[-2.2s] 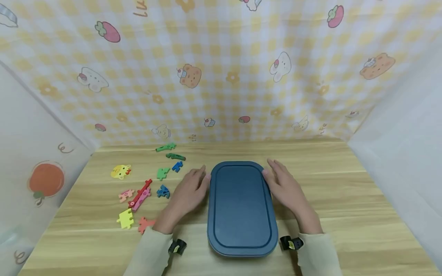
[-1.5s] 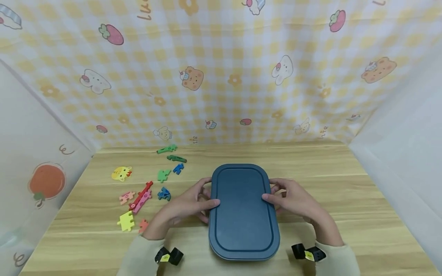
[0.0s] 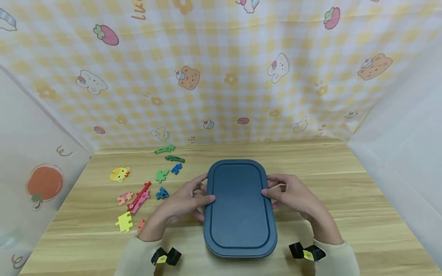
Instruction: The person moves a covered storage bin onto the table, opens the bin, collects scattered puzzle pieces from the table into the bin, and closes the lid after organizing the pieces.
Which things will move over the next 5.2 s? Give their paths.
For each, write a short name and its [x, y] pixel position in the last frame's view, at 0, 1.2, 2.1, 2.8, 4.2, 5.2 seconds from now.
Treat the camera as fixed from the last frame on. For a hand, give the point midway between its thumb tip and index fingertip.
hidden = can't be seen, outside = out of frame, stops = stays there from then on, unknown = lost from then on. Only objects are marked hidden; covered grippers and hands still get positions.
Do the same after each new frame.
dark blue bin lid: [239, 205] [239, 199] [245, 195] [259, 193] [291, 192] [293, 194]
dark blue storage bin: [240, 212] [240, 212] [240, 212] [241, 209] [239, 203] [236, 199]
right hand: [262, 185] [265, 180] [266, 180] [278, 179] [313, 178] [312, 181]

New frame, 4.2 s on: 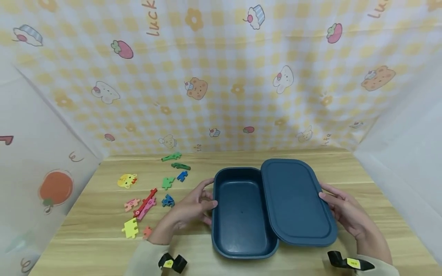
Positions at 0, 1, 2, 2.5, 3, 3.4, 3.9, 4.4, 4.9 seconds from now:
left hand: [214, 190] [211, 188] [210, 186] [210, 186] [209, 186] [210, 186] [210, 187] [210, 186] [195, 181]
right hand: [318, 186] [318, 190] [321, 197] [313, 182] [263, 181] stops

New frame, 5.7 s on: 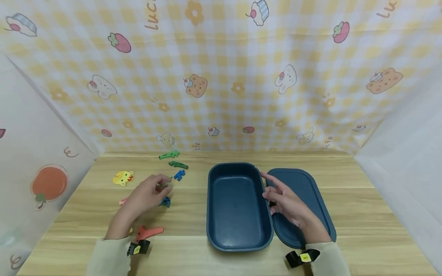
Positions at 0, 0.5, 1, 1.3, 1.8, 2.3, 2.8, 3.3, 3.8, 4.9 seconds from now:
teal blue puzzle piece: [166, 202] [163, 199] [163, 201] [164, 201] [166, 200] [165, 193] [170, 191] [177, 192] [187, 183] hidden
left hand: [169, 186] [170, 201] [167, 207] [166, 206] [169, 204] [168, 198] [172, 194] [179, 194] [190, 186] [219, 185]

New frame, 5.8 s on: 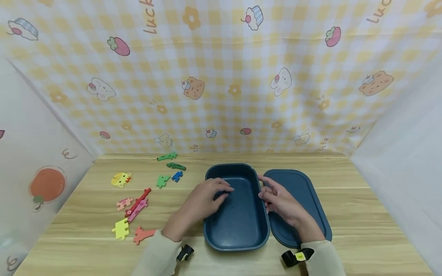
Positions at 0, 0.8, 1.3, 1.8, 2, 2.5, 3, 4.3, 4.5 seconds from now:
left hand: [228, 194] [230, 197] [229, 189] [212, 179] [199, 170] [187, 170] [184, 172] [177, 176] [179, 176]

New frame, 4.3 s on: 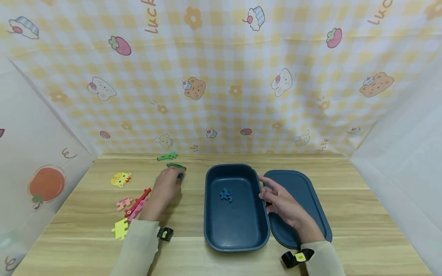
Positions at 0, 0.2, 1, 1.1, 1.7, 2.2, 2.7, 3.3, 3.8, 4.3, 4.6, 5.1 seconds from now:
bright blue puzzle piece: [180, 176] [182, 175] [188, 176] [189, 176] [198, 177] [205, 180] [215, 186] [223, 190] [226, 196] [229, 204] stops
left hand: [178, 176] [179, 176] [188, 176] [189, 176] [199, 178] [207, 180] [218, 186] [224, 191] [226, 194] [231, 195] [227, 192] [175, 209]

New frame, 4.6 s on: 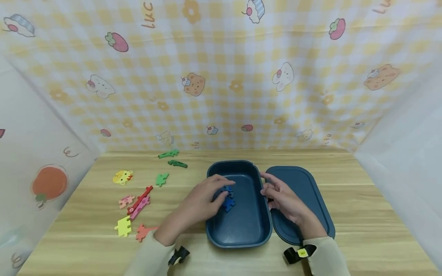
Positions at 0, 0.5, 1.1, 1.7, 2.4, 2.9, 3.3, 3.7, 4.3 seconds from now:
long coral puzzle piece: [144, 232] [144, 232] [144, 232] [149, 230] [153, 228] [159, 222] [170, 215] [179, 206] [192, 193]
left hand: [228, 190] [176, 207] [156, 232] [154, 233] [155, 230] [158, 225] [169, 217] [180, 207] [195, 193]

